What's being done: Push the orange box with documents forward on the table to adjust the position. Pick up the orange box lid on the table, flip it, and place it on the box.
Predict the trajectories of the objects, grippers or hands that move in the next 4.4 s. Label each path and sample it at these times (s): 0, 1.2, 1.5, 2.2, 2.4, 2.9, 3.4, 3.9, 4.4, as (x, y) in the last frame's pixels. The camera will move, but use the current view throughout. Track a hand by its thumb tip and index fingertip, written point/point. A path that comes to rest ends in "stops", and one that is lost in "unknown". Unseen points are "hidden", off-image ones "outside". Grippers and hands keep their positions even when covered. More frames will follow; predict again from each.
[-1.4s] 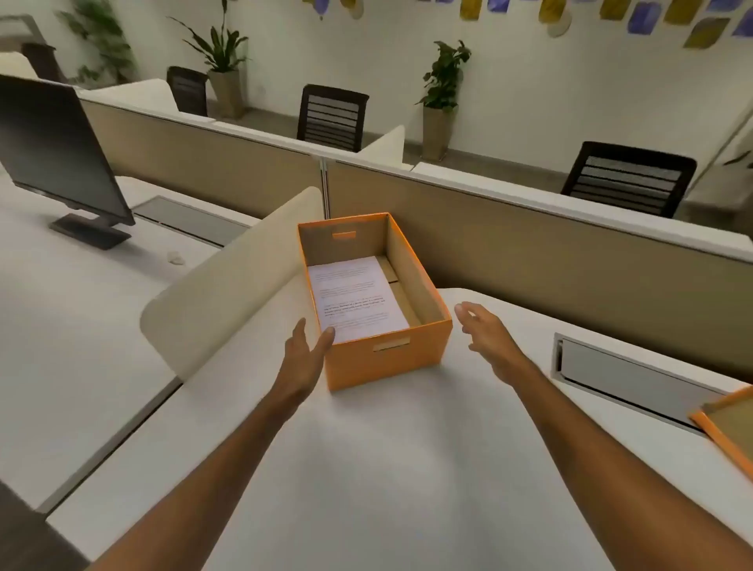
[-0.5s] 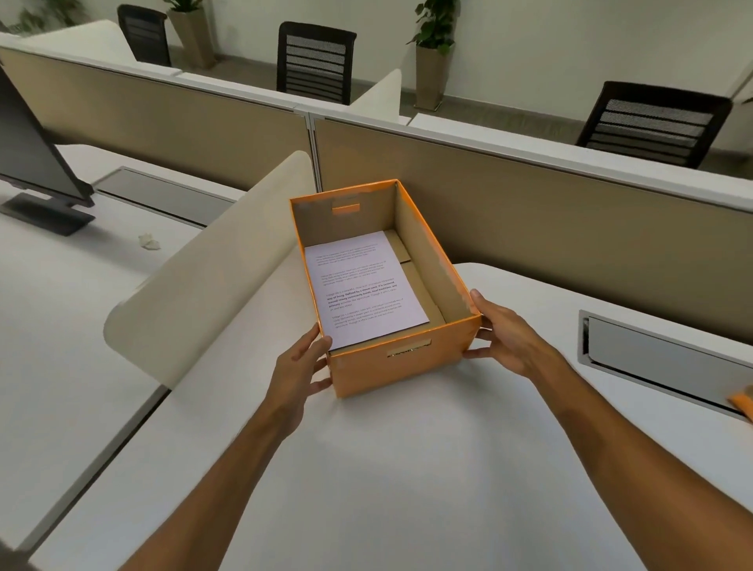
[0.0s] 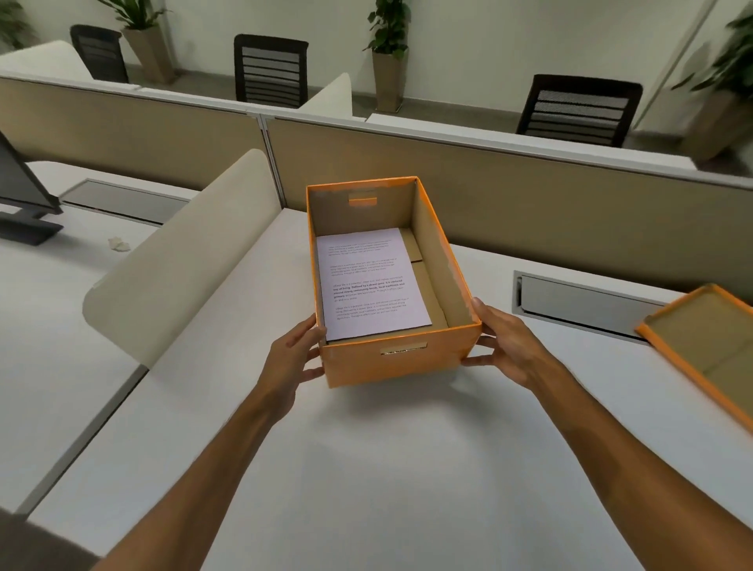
orange box with documents: (386, 285) (526, 461) (517, 467) (512, 465) (456, 438) stops
orange box lid: (712, 347) (712, 347) (712, 347) (712, 347) (712, 347) (712, 347) (712, 347) (712, 347) (677, 371)
left hand: (323, 323)/(328, 310) outside/(482, 565) outside outside/(451, 555) outside/(526, 568) outside outside outside outside
right hand: (469, 302)/(457, 308) outside outside outside outside outside outside outside outside

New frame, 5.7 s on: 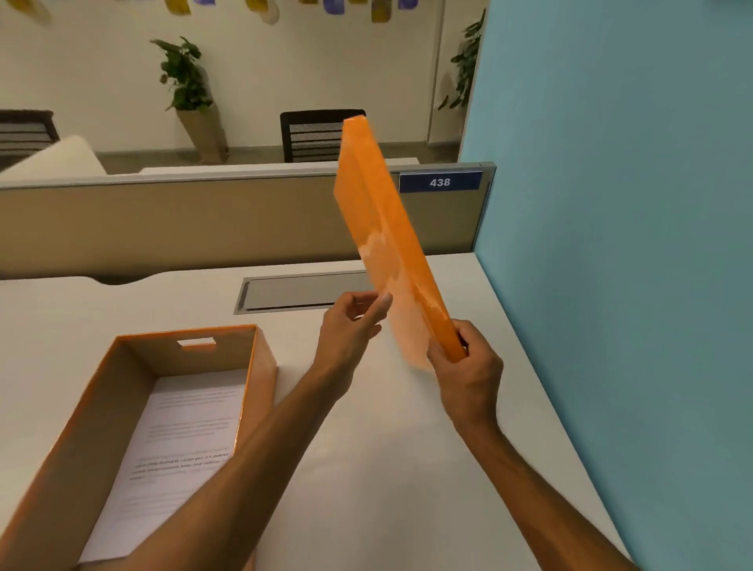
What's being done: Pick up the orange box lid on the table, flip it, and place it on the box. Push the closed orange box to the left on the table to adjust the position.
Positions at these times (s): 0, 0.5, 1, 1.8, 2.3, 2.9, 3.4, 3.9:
orange box lid: (392, 241) (388, 271) (259, 313) (160, 442) (167, 452) (167, 455) (178, 461) (193, 432)
left hand: (392, 294)/(381, 297) (315, 343)/(308, 343) (123, 383)/(130, 378) outside outside/(1, 548) outside (50, 438)/(67, 417) (82, 352)/(103, 366)
right hand: (426, 334)/(439, 325) (457, 340)/(457, 321) (308, 388)/(333, 357) (199, 525)/(228, 486) (207, 541)/(233, 501) (210, 542)/(234, 504) (204, 433)/(220, 396) (219, 348)/(248, 320)

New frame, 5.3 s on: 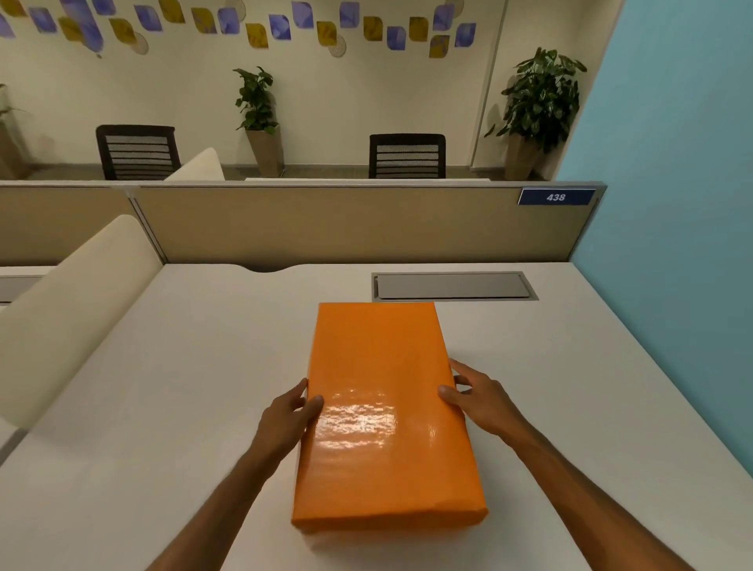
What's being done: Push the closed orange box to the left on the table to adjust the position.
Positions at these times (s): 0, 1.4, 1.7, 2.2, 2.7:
orange box with documents: (386, 533) (348, 512) (287, 481) (172, 408) (133, 359)
orange box lid: (384, 406) (335, 381) (279, 363) (189, 317) (156, 286)
left hand: (323, 391)/(314, 378) (270, 411)/(257, 394) (210, 393)/(207, 385) (125, 333)/(129, 330) (101, 300)/(106, 301)
right hand: (437, 385)/(449, 357) (403, 407)/(406, 375) (343, 381)/(353, 355) (239, 335)/(263, 320) (191, 299)/(222, 290)

